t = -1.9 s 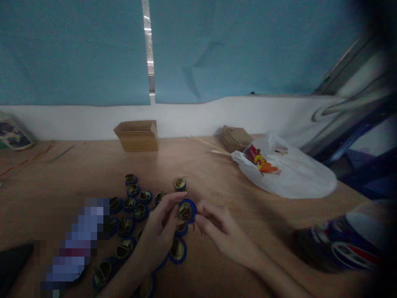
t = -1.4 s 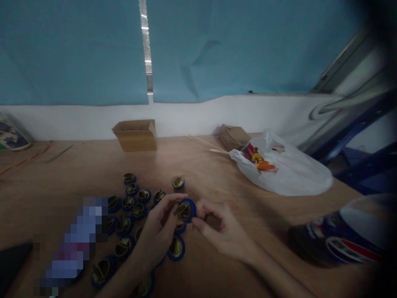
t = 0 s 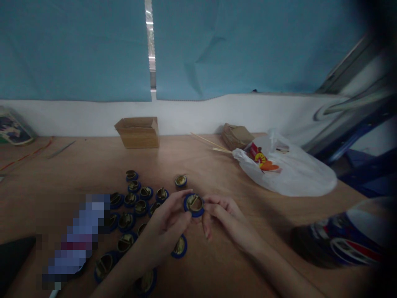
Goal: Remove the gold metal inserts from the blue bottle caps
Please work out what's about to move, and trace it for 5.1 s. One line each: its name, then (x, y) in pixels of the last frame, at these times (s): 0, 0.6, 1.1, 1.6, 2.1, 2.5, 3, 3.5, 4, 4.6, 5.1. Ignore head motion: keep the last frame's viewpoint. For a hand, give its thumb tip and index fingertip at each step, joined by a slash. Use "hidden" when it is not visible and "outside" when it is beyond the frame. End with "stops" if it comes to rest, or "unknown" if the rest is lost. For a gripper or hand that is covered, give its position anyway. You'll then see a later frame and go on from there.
blue plastic cap ring: (194, 204) (190, 214) (194, 216) (196, 203) (192, 202) (197, 195) hidden hidden hidden hidden hidden
gold metal insert: (195, 203) (190, 214) (194, 216) (195, 204) hidden hidden hidden hidden hidden hidden hidden
blue plastic cap ring: (181, 182) (181, 182) (181, 182) (181, 182) (181, 182) (181, 182) (181, 182) (178, 177) (178, 190) (178, 190) (181, 193)
gold metal insert: (181, 180) (181, 180) (181, 180) (181, 180) (181, 180) (181, 180) (181, 180) (178, 179) (179, 195) (181, 195) (182, 199)
left hand: (191, 214)/(194, 192) (197, 226)/(191, 205) (196, 224)/(195, 207) (189, 218)/(193, 196) (192, 225)/(199, 225) (190, 223)/(195, 227) (185, 213)/(189, 217) (171, 197)/(170, 181) (178, 198)/(180, 191) (182, 205)/(182, 186) (189, 215)/(183, 190)
right hand: (201, 203)/(199, 213) (197, 202)/(198, 214) (193, 199)/(189, 220) (196, 191)/(195, 206) (195, 203)/(189, 196) (202, 197)/(195, 186) (192, 197)/(183, 185) (183, 183)/(183, 183) (187, 202)/(185, 185) (191, 202)/(189, 186) (193, 204)/(190, 191)

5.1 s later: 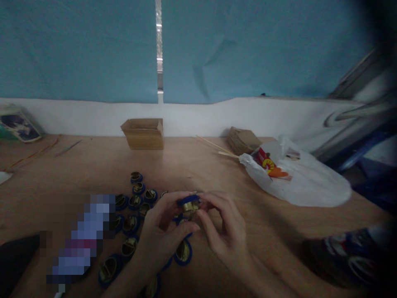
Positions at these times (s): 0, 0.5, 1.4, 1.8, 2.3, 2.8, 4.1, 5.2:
blue plastic cap ring: (189, 199) (189, 203) (185, 204) (182, 204) (182, 205) (170, 201) (183, 204) (184, 201)
gold metal insert: (190, 206) (189, 211) (186, 210) (182, 206) (188, 202) (196, 194) (191, 204) (201, 178)
left hand: (197, 223)/(191, 197) (201, 228)/(194, 200) (193, 220)/(190, 197) (190, 211)/(187, 197) (181, 201)/(182, 200) (171, 189)/(165, 188) (182, 208)/(191, 194) (182, 205)/(190, 197)
right hand: (201, 211)/(198, 198) (201, 210)/(200, 202) (198, 207)/(196, 211) (194, 212)/(192, 214) (194, 200)/(194, 204) (200, 191)/(209, 201) (195, 198)/(191, 194) (207, 174)/(204, 167)

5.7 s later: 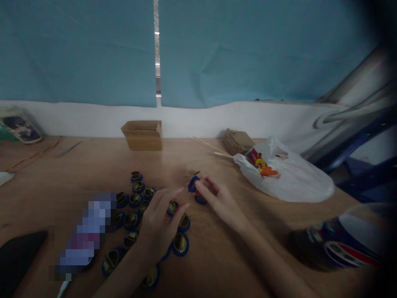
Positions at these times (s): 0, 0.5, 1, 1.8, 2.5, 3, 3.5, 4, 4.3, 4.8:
blue plastic cap ring: (200, 199) (200, 199) (191, 196) (184, 196) (182, 198) (186, 199) (182, 197) (183, 197) (182, 201) (177, 201)
gold metal insert: (202, 196) (202, 196) (192, 196) (185, 199) (184, 201) (187, 196) (182, 195) (184, 194) (185, 196) (196, 186)
blue plastic cap ring: (194, 184) (218, 186) stops
left hand: (183, 204)/(184, 192) (183, 208)/(189, 210) (183, 200)/(181, 190) (183, 201)/(190, 194) (181, 204)/(188, 195) (177, 202)/(182, 195) (173, 201)/(174, 196) (176, 200)/(176, 197) (178, 199)/(174, 199) (183, 194)/(175, 192)
right hand: (197, 182)/(193, 182) (217, 187)/(213, 181) (195, 192)/(194, 197) (189, 201)/(190, 192) (192, 203)/(191, 200) (191, 202)/(190, 197) (188, 202)/(189, 195) (188, 199)/(192, 196) (191, 192)/(192, 187) (203, 186)/(209, 185)

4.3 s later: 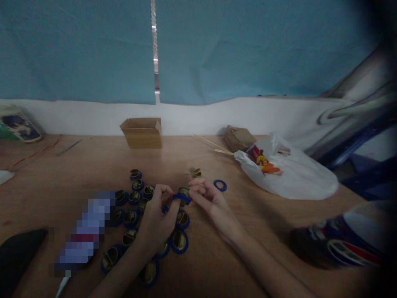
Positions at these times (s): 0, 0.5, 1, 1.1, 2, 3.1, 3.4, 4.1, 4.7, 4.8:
blue plastic cap ring: (181, 199) (177, 199) (182, 200) (182, 199) (168, 181) (172, 187) (171, 187) (177, 192) (205, 177) (218, 176)
gold metal insert: (184, 194) (195, 184) (180, 197) (179, 197) (177, 192) (187, 184) (183, 180) (183, 172) stops
left hand: (177, 197)/(173, 197) (182, 192)/(174, 189) (177, 190)/(186, 188) (174, 189)/(185, 186) (181, 199)/(175, 181) (170, 191)/(172, 183) (166, 188)/(169, 181) (176, 192)/(177, 187) (178, 196)/(183, 192) (181, 202)/(186, 200)
right hand: (190, 190)/(192, 184) (202, 183)/(208, 182) (192, 206)/(188, 196) (191, 204)/(189, 196) (193, 188)/(191, 192) (194, 183)/(188, 181) (190, 189)/(182, 182) (181, 204)/(179, 186) (204, 185)/(203, 174) (216, 181)/(216, 173)

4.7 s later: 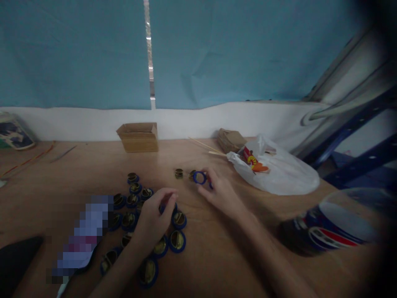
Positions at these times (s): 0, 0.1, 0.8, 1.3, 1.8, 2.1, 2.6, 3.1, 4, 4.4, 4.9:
blue plastic cap ring: (199, 177) (211, 176) (215, 184) stops
blue plastic cap ring: (179, 220) (179, 220) (179, 220) (179, 220) (179, 220) (181, 205) (174, 193) (177, 195) (178, 198) (179, 197) (181, 199)
gold metal insert: (179, 219) (179, 219) (179, 219) (179, 219) (179, 219) (182, 204) (177, 196) (179, 198) (182, 205) (182, 204) (180, 195)
left hand: (175, 196)/(179, 193) (177, 202)/(182, 200) (178, 203)/(182, 204) (178, 201)/(181, 205) (168, 193)/(171, 197) (171, 193)/(174, 192) (176, 192)/(181, 189) (183, 205)/(186, 190) (183, 214)/(186, 193) (185, 212)/(186, 191) (185, 208)/(186, 194)
right hand: (199, 185)/(198, 175) (210, 181)/(210, 173) (216, 188)/(216, 183) (215, 189)/(215, 181) (183, 215)/(181, 214) (184, 200)/(186, 205) (189, 198)/(186, 186) (186, 199)/(184, 191) (188, 199)/(184, 196) (188, 199)/(184, 195) (189, 202)/(186, 203)

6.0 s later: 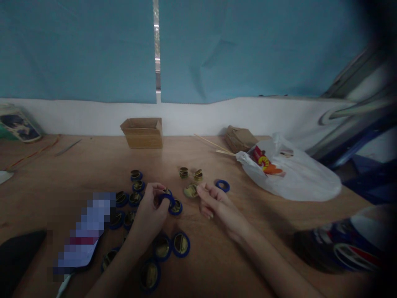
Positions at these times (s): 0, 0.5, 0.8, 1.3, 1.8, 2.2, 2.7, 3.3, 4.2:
blue plastic cap ring: (166, 199) (181, 213) (177, 214) hidden hidden hidden hidden hidden (182, 195)
gold metal insert: (191, 191) (188, 198) (185, 201) (185, 202) (185, 199) (187, 202) (188, 203) (189, 204) (173, 191)
left hand: (170, 195)/(165, 190) (185, 193)/(189, 202) (184, 195)/(191, 202) (187, 207)/(193, 195) (185, 202)/(187, 190) (189, 210)/(193, 199) (191, 209)/(195, 201) (189, 202)/(193, 198) (168, 181)/(175, 187)
right hand: (197, 186)/(201, 195) (191, 206)/(191, 209) (187, 211)/(185, 214) (185, 218)/(190, 214) (191, 206)/(188, 209) (190, 212)/(196, 217) (190, 211)/(201, 222) (201, 191)/(201, 209) (196, 195)/(199, 204)

